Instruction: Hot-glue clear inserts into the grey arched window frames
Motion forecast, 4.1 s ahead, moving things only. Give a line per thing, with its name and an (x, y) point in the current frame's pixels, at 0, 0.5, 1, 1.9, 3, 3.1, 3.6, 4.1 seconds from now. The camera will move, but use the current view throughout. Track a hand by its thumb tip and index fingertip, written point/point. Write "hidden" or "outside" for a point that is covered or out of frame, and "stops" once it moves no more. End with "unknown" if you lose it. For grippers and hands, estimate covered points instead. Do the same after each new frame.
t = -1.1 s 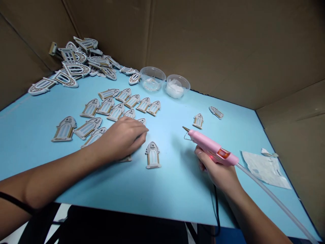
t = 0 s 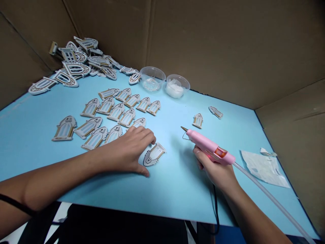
pink hot glue gun: (210, 147) (192, 161) (191, 165) (192, 165) (209, 148) (212, 147) (215, 146) (214, 145)
grey arched window frame: (154, 155) (156, 151) (159, 154) (157, 153) (156, 155) (156, 157) (208, 134) (208, 134)
left hand: (148, 175)/(151, 148) (155, 167)/(159, 139) (158, 171)/(160, 142) (159, 170)/(159, 144) (159, 166)/(164, 144) (155, 150)/(152, 147) (150, 138)/(154, 116) (153, 170)/(157, 162)
right hand: (194, 150)/(198, 155) (185, 162)/(193, 170) (185, 165)/(194, 173) (186, 165)/(194, 173) (192, 151)/(195, 155) (193, 150)/(196, 154) (195, 149)/(199, 157) (195, 148)/(198, 155)

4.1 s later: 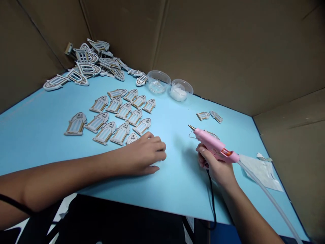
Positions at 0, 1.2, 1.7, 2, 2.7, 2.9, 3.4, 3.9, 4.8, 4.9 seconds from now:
pink hot glue gun: (215, 146) (192, 166) (191, 168) (191, 166) (209, 148) (210, 148) (209, 148) (192, 165) stops
grey arched window frame: hidden (164, 153) (163, 153) (163, 152) (159, 153) (160, 154) (156, 146) (161, 151) stops
left hand: (157, 167)/(161, 160) (161, 162)/(175, 142) (160, 162)/(174, 142) (161, 161)/(173, 140) (157, 136)/(155, 137) (150, 150)/(168, 145) (156, 160)/(157, 142) (158, 164)/(173, 135) (160, 169)/(175, 137) (159, 169)/(174, 136)
right hand: (198, 148)/(200, 155) (185, 166)/(195, 173) (185, 167)/(195, 174) (185, 166)/(194, 173) (194, 151)/(198, 157) (195, 150)/(198, 155) (193, 150)/(198, 157) (185, 166)/(192, 171) (187, 167)/(196, 172) (188, 166)/(196, 173)

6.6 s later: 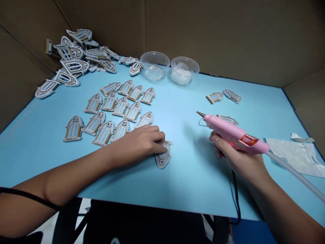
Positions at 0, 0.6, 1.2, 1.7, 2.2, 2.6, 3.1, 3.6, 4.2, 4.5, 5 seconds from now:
pink hot glue gun: (234, 134) (240, 134) (240, 133) (239, 133) (237, 133) (237, 133) (234, 132) (238, 133) (231, 132) (211, 149) (203, 160)
grey arched window frame: (164, 155) (162, 153) (163, 154) (162, 155) (164, 154) (164, 154) (164, 154) (181, 143) (215, 121) stops
grey arched window frame: (145, 120) (145, 120) (145, 120) (145, 120) (145, 120) (145, 120) (145, 120) (145, 120) (158, 141) (161, 141) (169, 146)
left hand: (161, 148)/(162, 152) (148, 118)/(141, 125) (155, 151)/(164, 152) (156, 149)/(161, 152) (157, 150)/(161, 153) (157, 151)/(163, 151) (159, 152)/(159, 157) (155, 161)/(163, 148) (156, 154)/(162, 133) (159, 154)/(168, 123) (165, 159)/(175, 129)
right hand: (211, 137)/(217, 144) (214, 136)/(220, 142) (215, 136)/(220, 141) (216, 136)/(221, 142) (215, 137)/(221, 143) (215, 137)/(219, 142) (213, 136)/(221, 143) (215, 136)/(222, 143) (210, 138)/(217, 143) (197, 152)/(203, 157) (195, 161)/(202, 166)

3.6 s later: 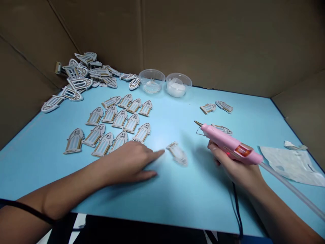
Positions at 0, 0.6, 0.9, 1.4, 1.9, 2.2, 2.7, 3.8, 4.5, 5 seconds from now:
pink hot glue gun: (230, 144) (224, 142) (206, 159) (199, 170) (201, 172) (201, 172) (218, 145) (221, 140) (215, 144) (199, 167)
grey arched window frame: (177, 154) (207, 131) stops
grey arched window frame: (142, 133) (157, 150) (160, 150) (165, 156) (166, 156) (166, 156) (162, 150) (170, 157) (163, 155) (165, 158)
left hand: (153, 172)/(161, 158) (155, 164)/(160, 143) (157, 165)/(165, 134) (162, 170)/(171, 140) (164, 171)/(171, 141) (163, 171)/(171, 141) (161, 165)/(165, 132) (157, 168)/(163, 144) (160, 173)/(160, 146) (163, 173)/(166, 148)
right hand: (209, 146)/(216, 153) (205, 148)/(212, 153) (193, 162)/(199, 168) (192, 171)/(199, 177) (193, 172)/(205, 178) (193, 171)/(205, 178) (200, 149)/(204, 155) (203, 144)/(206, 150) (198, 149)/(203, 153) (193, 168)/(205, 177)

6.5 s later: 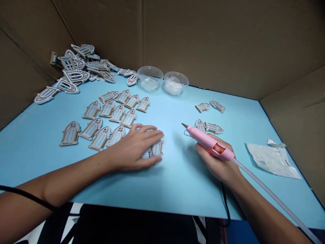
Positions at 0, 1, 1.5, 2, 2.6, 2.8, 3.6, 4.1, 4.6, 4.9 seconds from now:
pink hot glue gun: (210, 143) (211, 140) (211, 141) (210, 141) (192, 164) (192, 165) (192, 167) (203, 154) (212, 145) (210, 144)
grey arched window frame: (156, 149) (156, 152) (193, 110) stops
grey arched window frame: (143, 104) (143, 104) (143, 104) (154, 149) (159, 150) (159, 152) (160, 153) (158, 149) (158, 153) (158, 154)
left hand: (160, 156)/(165, 139) (153, 142)/(142, 148) (145, 128)/(146, 108) (154, 162)/(157, 149) (160, 162)/(165, 137) (161, 166)/(166, 140) (162, 168)/(168, 144) (160, 165)/(160, 140) (151, 133)/(152, 126) (148, 157)/(167, 144)
right hand: (197, 146)/(201, 151) (197, 144)/(197, 142) (197, 143)/(201, 148) (195, 144)/(199, 146) (186, 164)/(193, 171) (185, 164)/(193, 172) (184, 166)/(196, 174) (192, 154)/(197, 162) (196, 146)/(199, 152) (196, 147)/(207, 156)

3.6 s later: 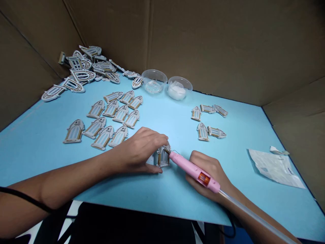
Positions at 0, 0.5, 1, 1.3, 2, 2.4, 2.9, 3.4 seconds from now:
pink hot glue gun: (194, 171) (205, 157) (214, 149) (212, 148) (210, 149) (196, 161) (195, 165) (193, 165)
grey arched window frame: (162, 155) (160, 151) (160, 155) (159, 156) (157, 151) (159, 148) (163, 152) (163, 152)
left hand: (163, 170)/(170, 146) (161, 167)/(163, 142) (154, 134)/(155, 128) (149, 158)/(169, 146) (149, 166)/(160, 136) (156, 165)/(167, 129) (161, 169)/(173, 137) (160, 168)/(169, 136)
right hand: (185, 169)/(198, 177) (194, 157)/(199, 166) (198, 149)/(201, 155) (198, 151)/(209, 160) (197, 151)/(206, 159) (189, 164)/(199, 172) (190, 167)/(199, 174) (189, 167)/(198, 174)

